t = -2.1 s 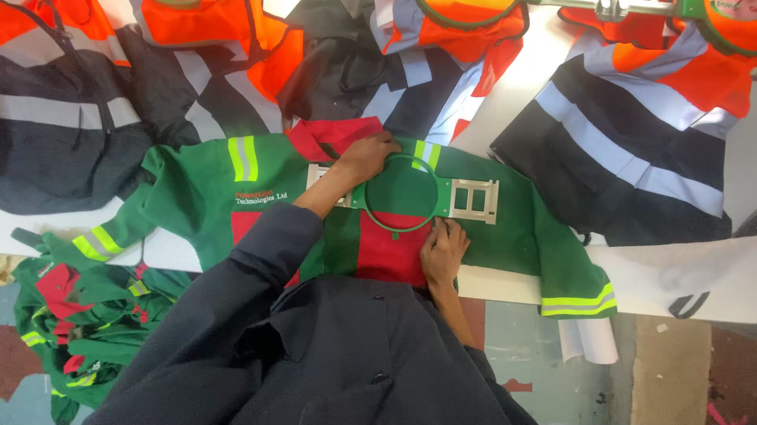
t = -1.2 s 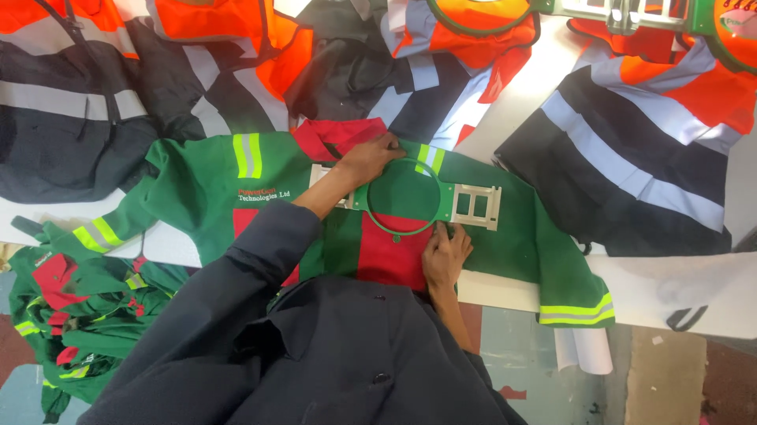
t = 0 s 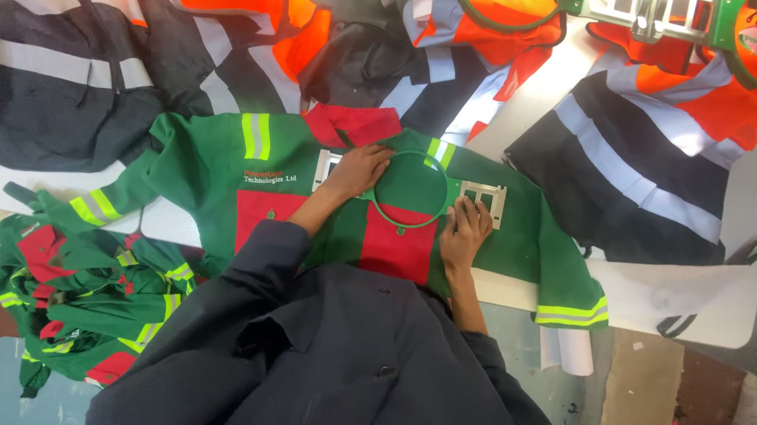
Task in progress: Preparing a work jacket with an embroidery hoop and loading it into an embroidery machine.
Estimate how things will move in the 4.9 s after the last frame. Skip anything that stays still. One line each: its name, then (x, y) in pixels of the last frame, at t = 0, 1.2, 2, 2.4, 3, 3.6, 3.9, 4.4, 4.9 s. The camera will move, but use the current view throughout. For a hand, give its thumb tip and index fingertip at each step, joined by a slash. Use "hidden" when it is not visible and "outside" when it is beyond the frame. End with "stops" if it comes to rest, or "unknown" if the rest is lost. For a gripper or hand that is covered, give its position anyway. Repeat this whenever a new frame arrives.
left hand: (387, 163)/(391, 155) (397, 151)/(399, 151) (378, 172)/(376, 166) (376, 173)/(375, 167) (382, 173)/(377, 167) (378, 174)/(377, 169) (379, 172)/(380, 168) (364, 223)/(366, 218) (364, 215)/(366, 205)
right hand: (450, 208)/(457, 200) (431, 154)/(428, 158) (443, 184)/(444, 171) (442, 180)/(441, 168) (440, 181)/(441, 170) (444, 182)/(443, 170) (449, 184)/(447, 173) (447, 227)/(447, 218) (446, 231)/(444, 219)

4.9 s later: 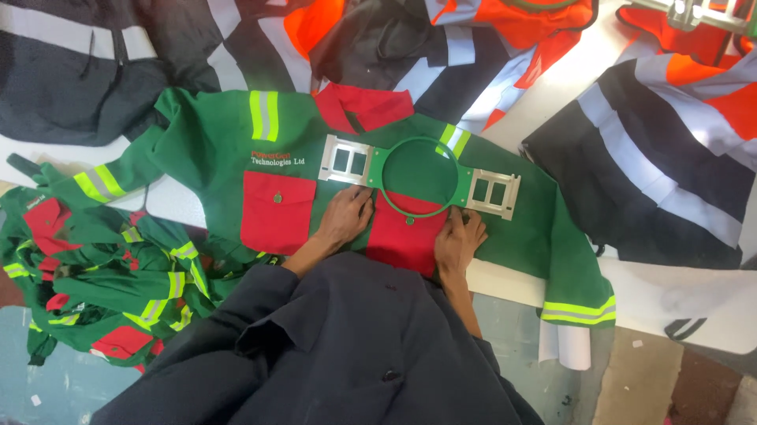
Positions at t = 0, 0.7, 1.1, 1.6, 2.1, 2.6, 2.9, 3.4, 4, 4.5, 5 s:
left hand: (370, 202)/(372, 192) (373, 202)/(375, 191) (375, 204)/(378, 191) (362, 187)/(369, 165) (367, 168)/(382, 152) (393, 137)/(411, 135) (392, 136)/(407, 139) (385, 160)/(384, 146) (387, 158)/(388, 150) stops
right hand: (453, 222)/(451, 209) (458, 221)/(457, 208) (460, 221)/(459, 211) (461, 212)/(465, 200) (465, 210)/(465, 193) (450, 144)/(439, 137) (448, 146)/(438, 141) (450, 174)/(454, 165) (447, 168)/(447, 161) (449, 166)/(450, 160) (453, 173)/(449, 159)

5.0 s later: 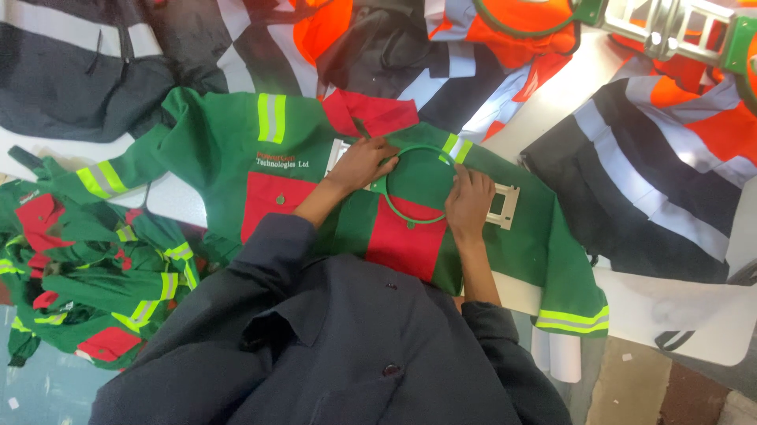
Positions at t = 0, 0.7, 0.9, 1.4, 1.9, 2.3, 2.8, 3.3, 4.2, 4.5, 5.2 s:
green embroidery hoop with metal brackets: (422, 185) (425, 180) (425, 180) (425, 181) (428, 174) (428, 175) (431, 172) (432, 169) (427, 177) stops
left hand: (398, 159)/(398, 153) (412, 167)/(411, 141) (412, 168)/(411, 143) (417, 166)/(411, 143) (418, 160)/(411, 137) (413, 159)/(410, 136) (415, 159)/(415, 135) (415, 157)/(416, 132) (421, 221)/(427, 200) (400, 221)/(417, 212) (403, 214)/(403, 213)
right hand: (459, 180)/(456, 166) (454, 173)/(460, 154) (453, 172)/(458, 155) (449, 173)/(461, 155) (450, 172)/(461, 151) (459, 176)/(460, 149) (455, 167)/(461, 144) (457, 163)/(460, 145) (411, 229)/(415, 224) (409, 230)/(414, 228) (414, 224)/(418, 225)

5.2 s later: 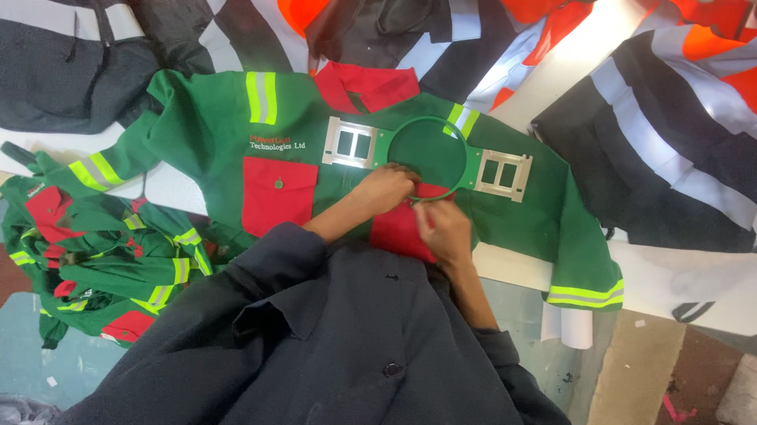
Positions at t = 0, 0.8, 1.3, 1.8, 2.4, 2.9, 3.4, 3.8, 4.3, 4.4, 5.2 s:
green embroidery hoop with metal brackets: (427, 158) (430, 155) (431, 152) (429, 154) (431, 155) (433, 144) (437, 144) (432, 158) (428, 147) (428, 157) (429, 186)
left hand: (405, 196)/(406, 195) (430, 128)/(421, 100) (414, 122)/(419, 113) (409, 130)/(421, 116) (419, 134)/(422, 109) (421, 126)/(430, 102) (441, 131)/(432, 107) (427, 94)/(425, 72) (430, 119)/(420, 92) (423, 124)/(415, 113) (413, 165)/(419, 145)
right hand: (416, 208)/(420, 209) (461, 152)/(459, 126) (465, 145)/(459, 121) (462, 144)/(456, 121) (446, 142)/(461, 122) (445, 135)/(460, 114) (451, 133)/(458, 118) (485, 108)/(506, 89) (435, 126)/(465, 96) (447, 130)/(466, 107) (453, 189)/(463, 166)

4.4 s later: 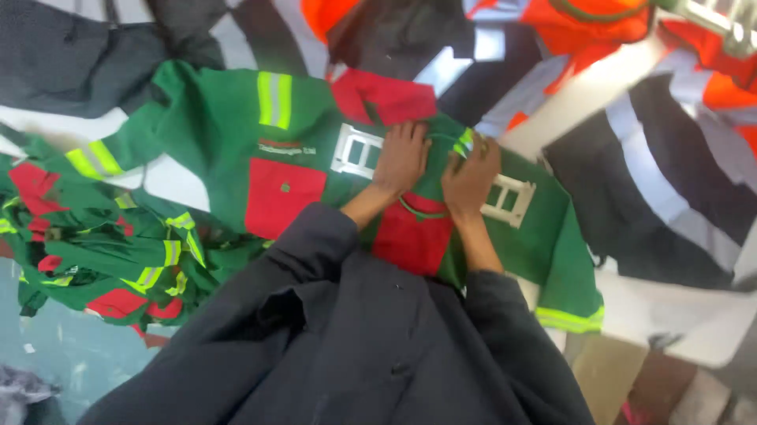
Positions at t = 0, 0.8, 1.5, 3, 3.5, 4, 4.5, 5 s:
green embroidery hoop with metal brackets: (433, 176) (433, 211) (437, 191) (423, 201) (400, 245) (391, 342) (393, 335) (392, 308)
green work jacket with red pockets: (357, 198) (361, 216) (365, 218) (348, 230) (322, 265) (309, 345) (330, 315) (341, 292)
left hand: (431, 142)/(423, 129) (420, 191)/(427, 171) (386, 158)/(388, 154) (394, 213)/(381, 209) (382, 294)/(352, 256) (367, 388)/(378, 372) (379, 378)/(385, 352) (378, 367)/(389, 333)
right hand: (453, 152)/(475, 131) (456, 219)/(468, 197) (473, 211)/(479, 220) (450, 236)/(449, 243) (417, 293)/(408, 271) (397, 395)/(404, 368) (398, 376)/(411, 352) (430, 354)/(430, 323)

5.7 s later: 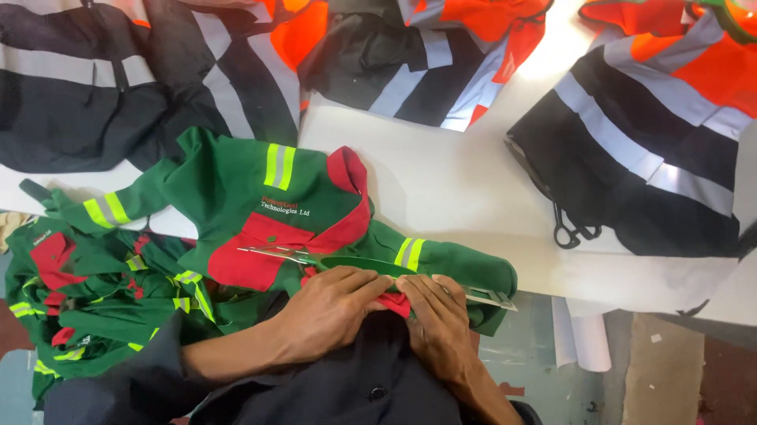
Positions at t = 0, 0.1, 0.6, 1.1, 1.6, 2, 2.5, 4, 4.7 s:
green embroidery hoop with metal brackets: (369, 269) (369, 271) (367, 262) (380, 240) (398, 188) (402, 180) stops
green work jacket with red pockets: (313, 248) (314, 249) (306, 249) (313, 238) (331, 208) (321, 203) (304, 201) stops
left hand: (379, 300)/(390, 281) (377, 299)/(390, 281) (396, 305)/(399, 277) (346, 279)/(377, 261) (381, 225)/(386, 210) (331, 204)/(321, 185) (333, 198)/(327, 181) (328, 195)/(322, 180) (328, 194)/(322, 179)
right hand: (403, 299)/(400, 284) (405, 297)/(402, 282) (410, 300)/(404, 275) (426, 276)/(406, 261) (433, 235)/(415, 219) (421, 231)/(423, 202) (423, 232)/(433, 203) unknown

